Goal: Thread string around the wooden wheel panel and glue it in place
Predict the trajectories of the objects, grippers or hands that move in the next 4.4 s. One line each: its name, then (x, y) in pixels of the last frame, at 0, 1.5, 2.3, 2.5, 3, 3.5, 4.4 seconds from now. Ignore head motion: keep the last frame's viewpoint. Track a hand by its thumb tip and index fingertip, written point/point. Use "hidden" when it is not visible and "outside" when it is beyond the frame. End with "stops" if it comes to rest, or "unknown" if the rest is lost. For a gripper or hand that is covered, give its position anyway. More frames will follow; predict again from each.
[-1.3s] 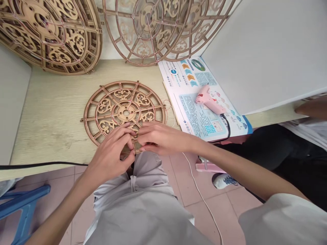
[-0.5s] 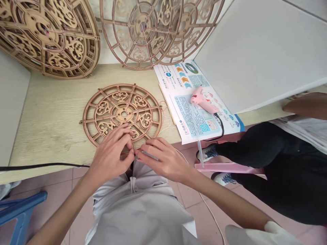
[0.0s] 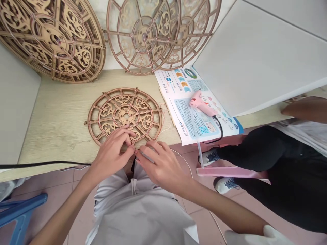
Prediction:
pink hot glue gun: (202, 104) (199, 104) (217, 110) (226, 113) (215, 128) (175, 148) (155, 171)
carved wooden wheel panel: (125, 118) (119, 119) (118, 118) (118, 119) stops
thin white and red string: (165, 112) (165, 112) hidden hidden hidden (102, 197) (105, 204)
left hand: (131, 145)/(128, 150) (127, 161)/(123, 137) (134, 157)/(137, 154) (132, 160)/(137, 154) (129, 155)/(138, 155) (124, 164)/(130, 162) (121, 166)/(124, 165)
right hand: (139, 159)/(137, 154) (201, 115)/(207, 105) unknown

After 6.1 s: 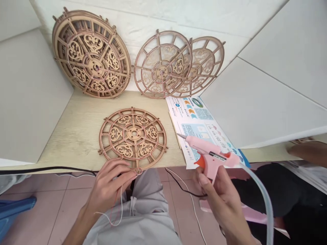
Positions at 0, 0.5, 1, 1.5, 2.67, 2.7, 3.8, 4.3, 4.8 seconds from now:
pink hot glue gun: (211, 154) (201, 128) (203, 131) stops
thin white and red string: (118, 212) (122, 189) (119, 191) (122, 183) (128, 173) (128, 173) (127, 170) stops
left hand: (132, 176)/(137, 175) (129, 167)/(135, 165) (127, 172)/(137, 173) (129, 166)/(129, 168) (128, 159)/(128, 159) stops
right hand: (201, 174)/(199, 163) (206, 135)/(203, 125) (174, 166)/(170, 159) (146, 180)/(141, 172) (147, 179)/(142, 172) (147, 179)/(142, 172) (147, 164)/(146, 172) stops

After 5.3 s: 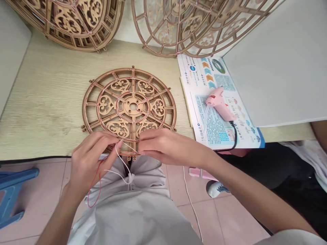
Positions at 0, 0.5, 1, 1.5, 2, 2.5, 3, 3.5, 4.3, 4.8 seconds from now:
thin white and red string: (118, 157) (119, 156) (118, 157) (119, 153) (120, 154) stops
right hand: (144, 147)/(148, 160) (145, 148)/(149, 157) (146, 153)/(136, 148) (143, 169)/(138, 160) (143, 163)/(134, 156) (140, 159)/(135, 157) (141, 162)/(138, 158) (143, 160)/(138, 159) (144, 157)/(139, 158) (146, 162)/(140, 155)

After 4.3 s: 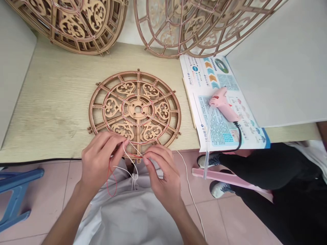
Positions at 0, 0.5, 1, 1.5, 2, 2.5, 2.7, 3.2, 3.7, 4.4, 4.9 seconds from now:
thin white and red string: (126, 154) (127, 155) (131, 158) (142, 146) (144, 146) (145, 147) (140, 145) (131, 144) (128, 143) stops
left hand: (126, 142)/(126, 142) (126, 143)/(126, 144) (132, 147)/(134, 147) (141, 133)/(139, 135) (141, 131)/(139, 135) (138, 139)/(137, 139) (138, 141)/(141, 132) (143, 134)/(142, 133) stops
right hand: (148, 159)/(144, 160) (150, 163)/(145, 157) (151, 162)/(148, 152) (148, 164)/(147, 157) (149, 164)/(147, 157) (146, 168)/(146, 156) (146, 168)/(146, 156) (144, 170)/(146, 156) (140, 176)/(145, 156) (135, 177)/(145, 154) (143, 173)/(146, 153)

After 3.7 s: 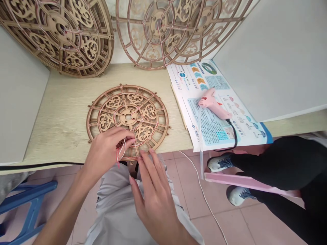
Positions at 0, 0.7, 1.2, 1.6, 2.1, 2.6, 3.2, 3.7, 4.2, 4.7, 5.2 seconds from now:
thin white and red string: (122, 148) (121, 149) (121, 148) (119, 147) (120, 146) (121, 147) (120, 140) (126, 136) (122, 136) (127, 142) (129, 142)
left hand: (135, 139)/(135, 140) (134, 140)/(135, 139) (134, 140)/(135, 139) (134, 139)/(135, 138) (133, 139)/(134, 137) (132, 139)/(134, 138) (131, 134)/(133, 133) (131, 130)/(129, 132) (131, 136)/(132, 131) (137, 146)/(133, 142) (138, 144)/(135, 144)
right hand: (134, 178)/(137, 158) (131, 179)/(138, 157) (136, 174)/(138, 156) (135, 177)/(136, 158) (129, 179)/(136, 157) (124, 182)/(134, 156) (131, 180)/(136, 158) (133, 176)/(136, 159) (132, 178)/(136, 159) stops

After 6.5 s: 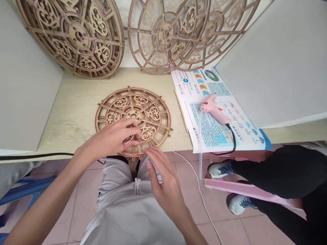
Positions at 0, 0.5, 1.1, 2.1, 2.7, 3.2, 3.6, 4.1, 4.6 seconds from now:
thin white and red string: (133, 142) (118, 150) (131, 155) (131, 155) (137, 149) (137, 146) (139, 143) stops
left hand: (137, 141)/(138, 141) (121, 144)/(105, 110) (131, 159)/(128, 153) (128, 157)/(127, 157) (133, 150)/(134, 153) (132, 145)/(133, 147) (138, 139)/(139, 140) (137, 136)/(138, 138) (136, 135)/(135, 136)
right hand: (150, 164)/(144, 150) (148, 166)/(141, 156) (148, 166)/(143, 154) (149, 167)/(142, 155) (147, 166)/(144, 152) (144, 167)/(140, 156) stops

